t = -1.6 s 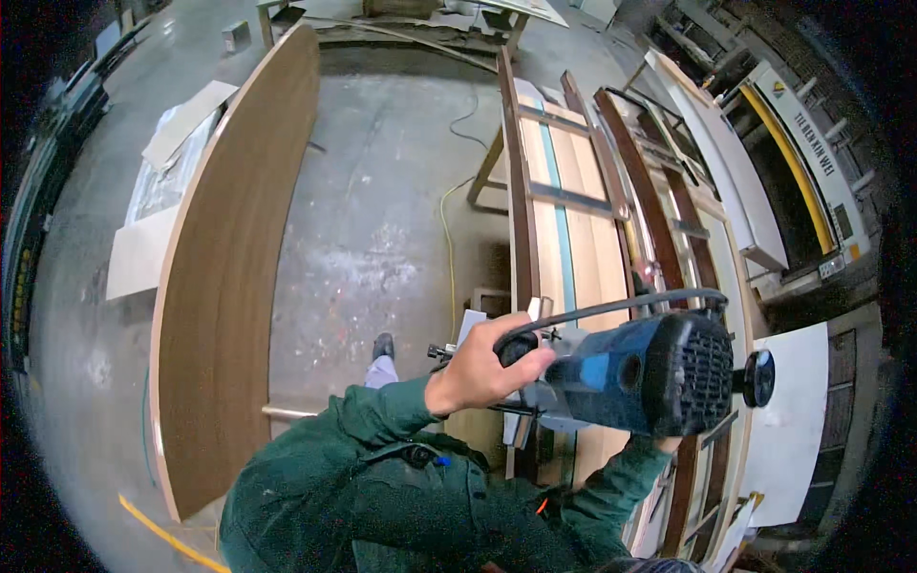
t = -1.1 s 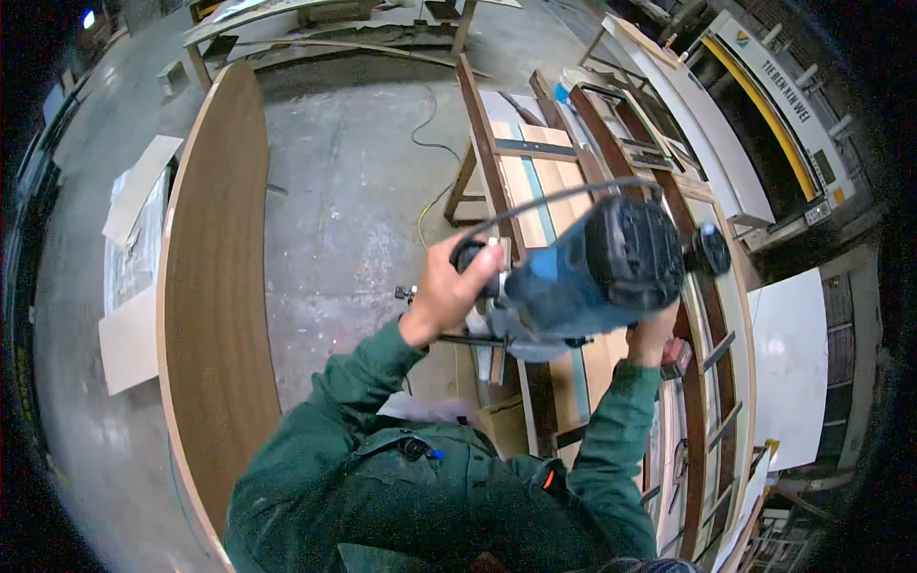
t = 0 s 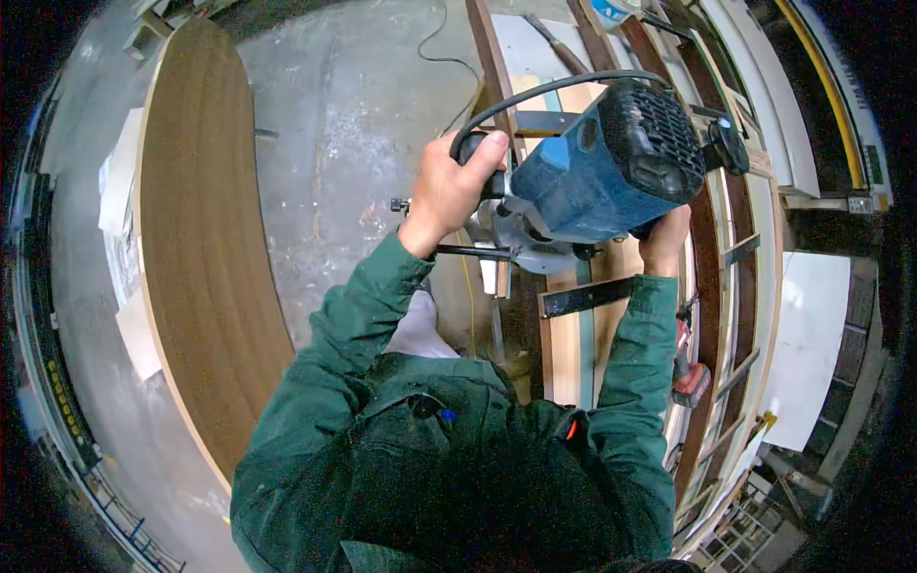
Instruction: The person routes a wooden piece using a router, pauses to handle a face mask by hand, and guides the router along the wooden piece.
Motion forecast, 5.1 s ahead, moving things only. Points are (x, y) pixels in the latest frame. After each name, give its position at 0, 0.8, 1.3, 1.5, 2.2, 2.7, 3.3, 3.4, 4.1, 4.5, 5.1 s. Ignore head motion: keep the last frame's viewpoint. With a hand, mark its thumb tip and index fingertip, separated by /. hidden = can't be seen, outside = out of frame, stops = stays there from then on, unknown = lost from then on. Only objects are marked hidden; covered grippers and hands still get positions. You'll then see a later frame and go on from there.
blue and black plunge router: (585, 179) (580, 169) (579, 171) (581, 175) (583, 183) (582, 187) (584, 187) (585, 182) (579, 158) (576, 143) (571, 133)
left hand: (501, 138)/(495, 164) (496, 136)/(490, 153) (497, 141)/(486, 161) (496, 144)/(486, 165) (495, 157)/(484, 176) (495, 157)/(486, 178) (498, 153)/(487, 174) (497, 148)/(488, 169) (489, 120)/(483, 141) (484, 103)/(479, 125) (480, 93)/(476, 114)
right hand: (669, 184)/(652, 169) (664, 166)/(637, 175) (662, 167)/(634, 178) (665, 170)/(634, 181) (665, 178)/(637, 190) (666, 185)/(637, 194) (667, 185)/(638, 190) (666, 181)/(637, 188) (659, 159)/(631, 167) (657, 147)/(629, 154) (652, 135)/(624, 144)

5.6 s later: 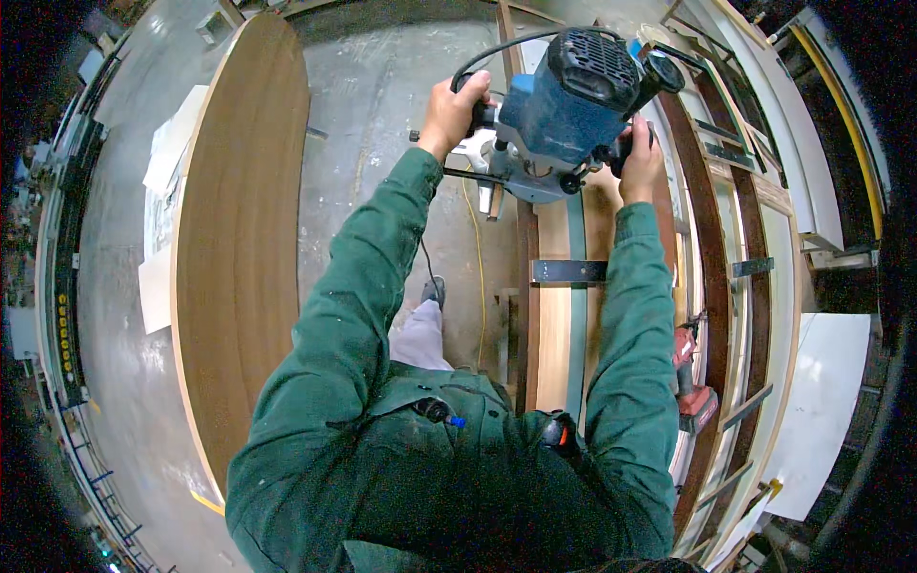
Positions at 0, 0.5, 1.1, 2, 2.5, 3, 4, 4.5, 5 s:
blue and black plunge router: (567, 113) (571, 117) (571, 116) (575, 116) (579, 134) (584, 153) (583, 167) (579, 166) (574, 164)
left hand: (486, 75)/(485, 99) (491, 85)/(492, 110) (494, 90)/(495, 108) (502, 86)/(502, 107) (503, 99)/(503, 122) (506, 124)/(507, 140) (506, 134)/(507, 148) (501, 124)/(503, 140) (496, 118)/(498, 136)
right hand: (643, 115)/(620, 131) (641, 109)/(626, 119) (641, 107)/(626, 120) (650, 112)/(632, 124) (654, 122)/(638, 135) (661, 144)/(642, 151) (667, 163)/(644, 160) (662, 171)/(647, 157) (663, 171)/(641, 177)

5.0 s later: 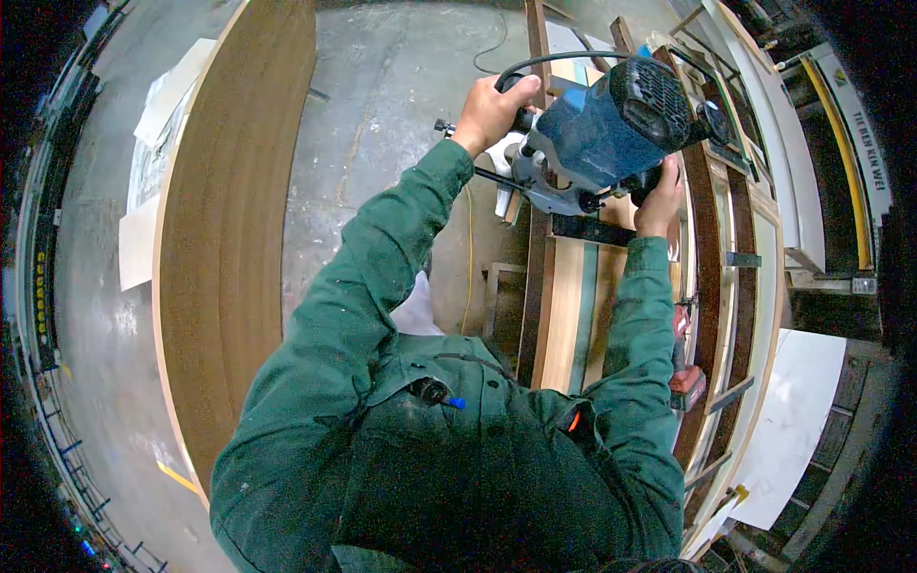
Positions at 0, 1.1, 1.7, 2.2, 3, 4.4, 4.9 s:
blue and black plunge router: (598, 136) (596, 117) (598, 103) (595, 95) (601, 121) (599, 108) (597, 101)
left hand: (536, 81)/(530, 100) (535, 69)/(527, 89) (536, 56)/(529, 76) (533, 48)/(528, 68) (534, 72)/(527, 93) (538, 65)/(531, 83) (538, 56)/(532, 73)
right hand: (675, 155)/(654, 159) (670, 138)/(648, 142) (666, 123)/(646, 127) (666, 109)/(647, 117) (671, 130)/(652, 133) (669, 118)/(650, 120) (667, 108)/(649, 117)

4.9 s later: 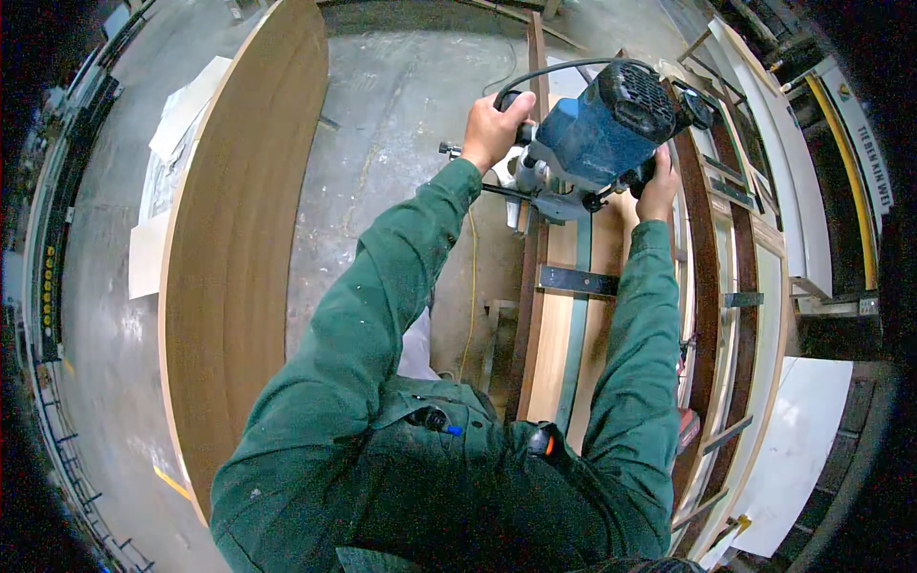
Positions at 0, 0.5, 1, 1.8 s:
blue and black plunge router: (593, 142) (598, 143) (605, 162) (599, 165)
left hand: (531, 98)/(527, 114) (532, 103)/(529, 118) (537, 122)/(530, 141) (530, 121)/(527, 137)
right hand: (666, 146)/(647, 156) (669, 143)/(649, 141) (674, 167)/(657, 158) (670, 172)/(651, 172)

